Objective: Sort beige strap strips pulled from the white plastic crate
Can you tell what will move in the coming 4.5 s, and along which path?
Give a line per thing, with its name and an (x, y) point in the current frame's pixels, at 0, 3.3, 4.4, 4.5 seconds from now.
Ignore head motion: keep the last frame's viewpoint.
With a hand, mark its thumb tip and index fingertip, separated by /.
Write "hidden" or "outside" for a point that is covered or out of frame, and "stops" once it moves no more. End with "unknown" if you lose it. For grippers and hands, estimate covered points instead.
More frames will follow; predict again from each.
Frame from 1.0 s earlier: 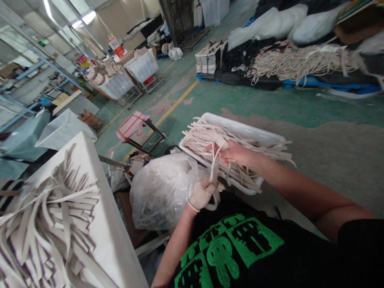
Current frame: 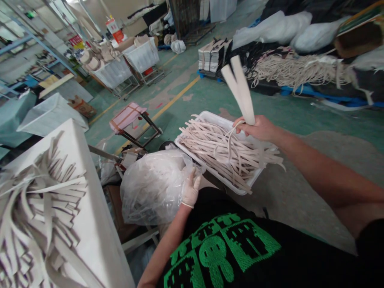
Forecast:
beige strap strip: (236, 92) hidden (180, 189) (178, 189)
beige strap strip: (244, 90) hidden (185, 182) (186, 182)
left hand: (196, 177)/(192, 169) (160, 207)/(157, 204) unknown
right hand: (236, 127)/(233, 129) (227, 165)/(230, 167) (182, 201)/(194, 210) (183, 197)/(192, 206)

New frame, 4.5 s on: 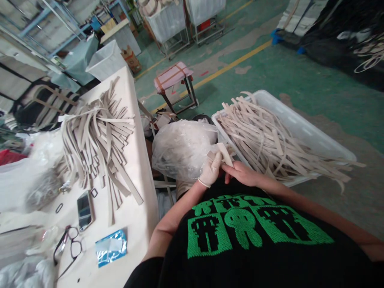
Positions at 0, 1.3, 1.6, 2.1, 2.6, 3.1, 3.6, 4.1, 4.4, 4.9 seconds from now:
beige strap strip: (214, 158) (218, 155) (219, 150) (211, 140) (211, 130) (211, 153) (211, 143) (205, 128) (197, 126) (220, 142)
beige strap strip: (225, 154) (227, 156) (228, 147) (222, 136) (225, 127) (216, 155) (223, 137) (214, 126) (206, 125) (230, 142)
clear plastic sleeve: hidden (190, 159) (182, 150) (197, 155) (191, 144) (202, 151) (214, 177) (212, 152) (207, 150) (202, 152)
left hand: (216, 151)/(227, 148) (192, 160)/(192, 161) (185, 151)/(188, 154) (197, 149)/(197, 159) (192, 148)/(187, 140) (199, 143)/(209, 152) (221, 158)/(221, 159) (217, 158)/(219, 158) (220, 163)/(220, 166) (202, 145)/(204, 150)
right hand: (219, 165)/(221, 177) (220, 162)/(221, 169) (219, 155)/(218, 164) (213, 145)/(208, 152) (212, 137)/(205, 140) (210, 157)/(204, 156) (218, 148)/(212, 154) (210, 134)/(208, 137) (202, 131)/(201, 133) (220, 145)/(221, 155)

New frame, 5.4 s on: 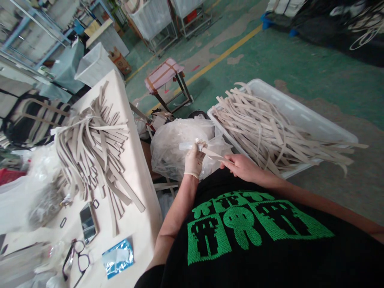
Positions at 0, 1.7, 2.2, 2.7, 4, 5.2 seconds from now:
beige strap strip: (212, 154) (222, 146) (221, 151) (218, 152) (237, 154) (233, 161)
beige strap strip: (223, 158) hidden hidden hidden hidden (284, 159)
clear plastic sleeve: (190, 146) hidden (206, 145) (209, 147) (232, 145) hidden
right hand: (222, 162)/(223, 168) (230, 154)/(228, 159) (224, 154)/(224, 164) (220, 157)/(220, 165) (234, 156)/(230, 166) (269, 172)/(266, 184)

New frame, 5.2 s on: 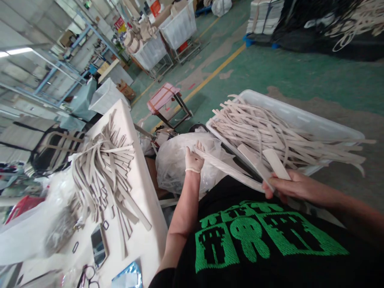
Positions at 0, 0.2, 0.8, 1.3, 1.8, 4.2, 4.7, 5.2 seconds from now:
beige strap strip: (231, 171) (215, 171) (228, 156) (240, 155) (244, 157) hidden hidden hidden
beige strap strip: (275, 165) (266, 166) (241, 149) (264, 126) (258, 148) (231, 161) (218, 164) (211, 140)
clear plastic sleeve: hidden hidden hidden hidden hidden hidden (181, 163) (198, 163)
left hand: (188, 146)/(194, 139) (183, 145)/(185, 137) (231, 167)/(237, 171) (239, 171)/(242, 177) (248, 163)/(252, 167) unknown
right hand: (263, 180)/(266, 192) (255, 179)/(257, 191) (229, 161)/(230, 171) (245, 141)/(243, 143) (248, 146)/(250, 150) (228, 163)/(232, 176) (210, 159)/(207, 168) (204, 150)/(205, 151)

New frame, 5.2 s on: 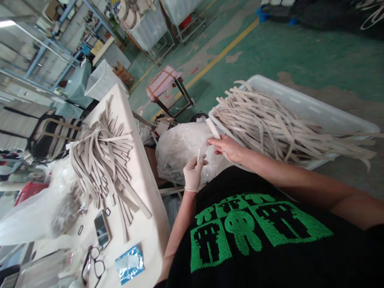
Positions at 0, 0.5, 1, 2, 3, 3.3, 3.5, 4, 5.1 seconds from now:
beige strap strip: (214, 131) (197, 134) (190, 118) (217, 149) (211, 157) (212, 159) (213, 157) (206, 153) (203, 158)
clear plastic sleeve: (200, 155) (204, 148) (204, 144) (198, 149) (200, 150) (201, 151) (204, 149) (186, 142) (188, 151)
left hand: (205, 159)/(205, 158) (208, 153)/(207, 150) (211, 161)/(212, 158) (193, 145)/(198, 148) (202, 146)/(204, 148) (207, 150)/(208, 153) (208, 150)/(210, 154) (202, 146)/(205, 148) (197, 149)/(199, 149)
right hand: (206, 142)/(207, 143) (198, 141)/(200, 144) (195, 127)/(195, 128) (211, 156)/(221, 169) (204, 165)/(214, 179) (205, 168)/(214, 181) (205, 164)/(210, 175) (210, 161)/(216, 169) (208, 163)/(212, 171)

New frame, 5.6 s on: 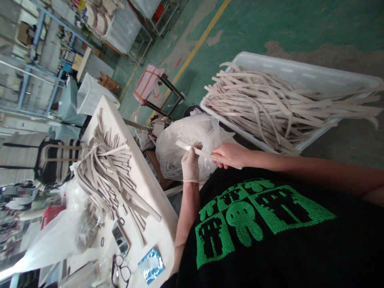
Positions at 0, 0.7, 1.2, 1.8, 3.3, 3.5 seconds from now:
beige strap strip: (203, 154) (204, 150) (204, 155) (207, 168) (221, 137) (233, 132)
left hand: (191, 145)/(195, 145) (205, 148)/(208, 148) unknown
right hand: (208, 157)/(215, 165) (208, 151)/(214, 158) (202, 150)/(198, 154) (236, 167)/(243, 176) (221, 132)/(223, 136) (235, 117)/(236, 122)

